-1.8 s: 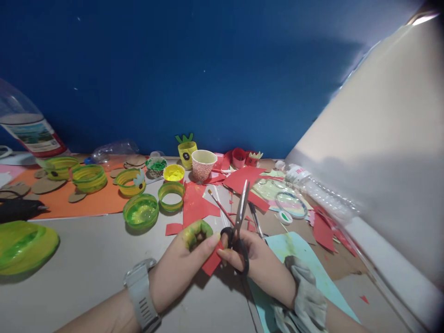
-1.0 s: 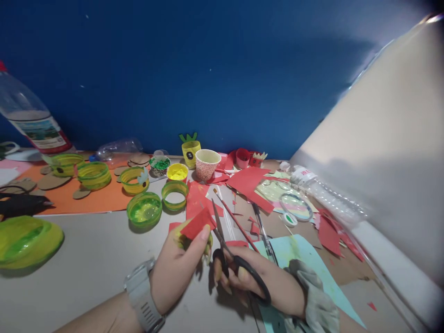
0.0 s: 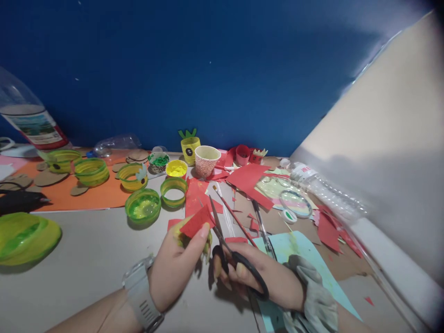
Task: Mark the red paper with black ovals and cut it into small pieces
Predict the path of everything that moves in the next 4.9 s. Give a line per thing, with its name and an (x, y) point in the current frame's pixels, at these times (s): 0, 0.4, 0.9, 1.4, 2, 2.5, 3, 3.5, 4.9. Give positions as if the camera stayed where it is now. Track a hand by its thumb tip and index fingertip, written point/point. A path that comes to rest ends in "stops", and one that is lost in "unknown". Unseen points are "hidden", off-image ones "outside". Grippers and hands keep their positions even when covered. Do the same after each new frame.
left hand: (207, 221)/(217, 228) (208, 222)/(212, 239) (209, 222)/(212, 242) (209, 222)/(214, 239) (207, 223)/(209, 243) stops
right hand: (234, 264)/(220, 276) (228, 263)/(222, 275) (224, 263)/(221, 276) (226, 263)/(225, 276) (225, 266)/(226, 276) (231, 263)/(226, 276) stops

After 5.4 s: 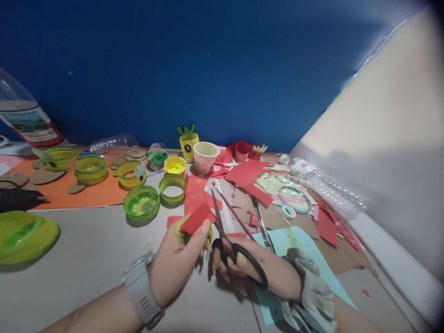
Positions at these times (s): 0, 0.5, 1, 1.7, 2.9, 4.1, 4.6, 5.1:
small red paper piece: (197, 218) (194, 228) (194, 231) (194, 232) (193, 229) (191, 227) (191, 222) (191, 223)
right hand: (233, 255)/(227, 271) (230, 265)/(223, 276) (217, 271)/(225, 278) (219, 273)/(225, 281) (229, 260)/(228, 278) stops

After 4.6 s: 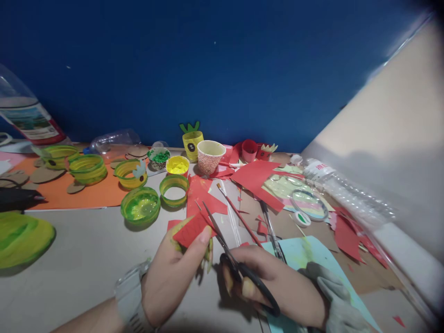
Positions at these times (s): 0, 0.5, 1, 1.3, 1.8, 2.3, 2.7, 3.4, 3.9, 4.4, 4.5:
left hand: (207, 225)/(204, 249) (208, 226)/(207, 249) (206, 226)/(202, 252) (206, 223)/(204, 249) (207, 222)/(205, 249) (205, 223)/(204, 253) (205, 223)/(203, 250) (199, 220)/(199, 252) (199, 219)/(198, 250) (198, 218)/(207, 239) (198, 218)/(206, 238)
right hand: (236, 289)/(236, 294) (235, 286)/(235, 294) (234, 285)/(237, 295) (233, 282)/(236, 292) (230, 279)/(235, 289) (227, 280)/(237, 289) (226, 277)/(238, 288) (226, 280)/(240, 290) stops

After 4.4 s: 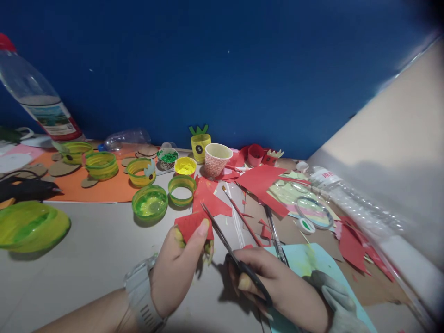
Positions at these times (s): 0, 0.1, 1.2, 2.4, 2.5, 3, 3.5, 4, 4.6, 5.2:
small red paper piece: (192, 226) (192, 225) (188, 210) (199, 202) (198, 201) (200, 201) (202, 202) (205, 203) (210, 206) (211, 208)
left hand: (206, 216)/(214, 237) (207, 216)/(213, 237) (201, 211)/(199, 245) (204, 211)/(201, 243) (203, 210)/(201, 241) (200, 213)/(203, 239) (199, 211)/(202, 239) (195, 209)/(201, 240) (193, 208)/(200, 236) (193, 208)/(200, 232)
right hand: (232, 278)/(244, 290) (232, 277)/(243, 290) (232, 283)/(242, 293) (233, 280)/(237, 291) (231, 283)/(238, 292) (232, 281)/(237, 292) (231, 282)/(237, 292) (232, 284)/(239, 294) (232, 290)/(242, 301) (231, 285)/(239, 300)

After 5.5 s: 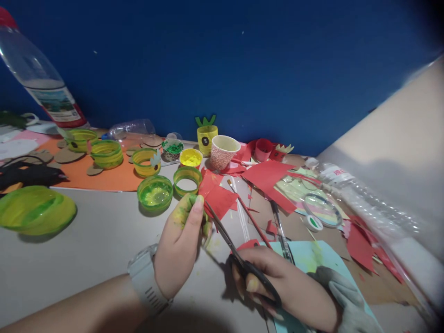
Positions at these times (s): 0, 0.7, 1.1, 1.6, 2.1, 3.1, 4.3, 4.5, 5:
left hand: (200, 198)/(208, 213) (199, 198)/(203, 221) (200, 197)/(201, 219) (207, 195)/(201, 220) (202, 197)/(206, 205) (196, 198)/(206, 205) (206, 202)/(209, 215) stops
right hand: (238, 278)/(246, 291) (237, 277)/(247, 286) (237, 276)/(249, 287) (236, 274)/(246, 288) (237, 275)/(245, 287) (239, 273)/(245, 288) (233, 264)/(247, 281) stops

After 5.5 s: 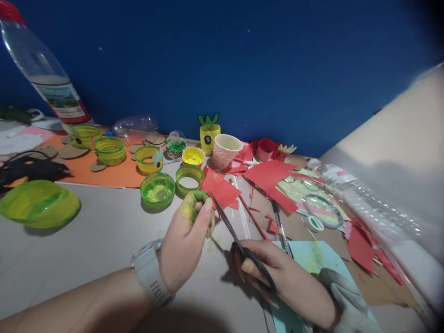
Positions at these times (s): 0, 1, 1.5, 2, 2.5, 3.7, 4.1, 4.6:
left hand: (210, 198)/(210, 214) (208, 197)/(210, 210) (209, 198)/(211, 211) (208, 198)/(210, 209) (208, 198)/(209, 211) (202, 193)/(207, 200) stops
right hand: (236, 261)/(252, 277) (227, 258)/(250, 273) stops

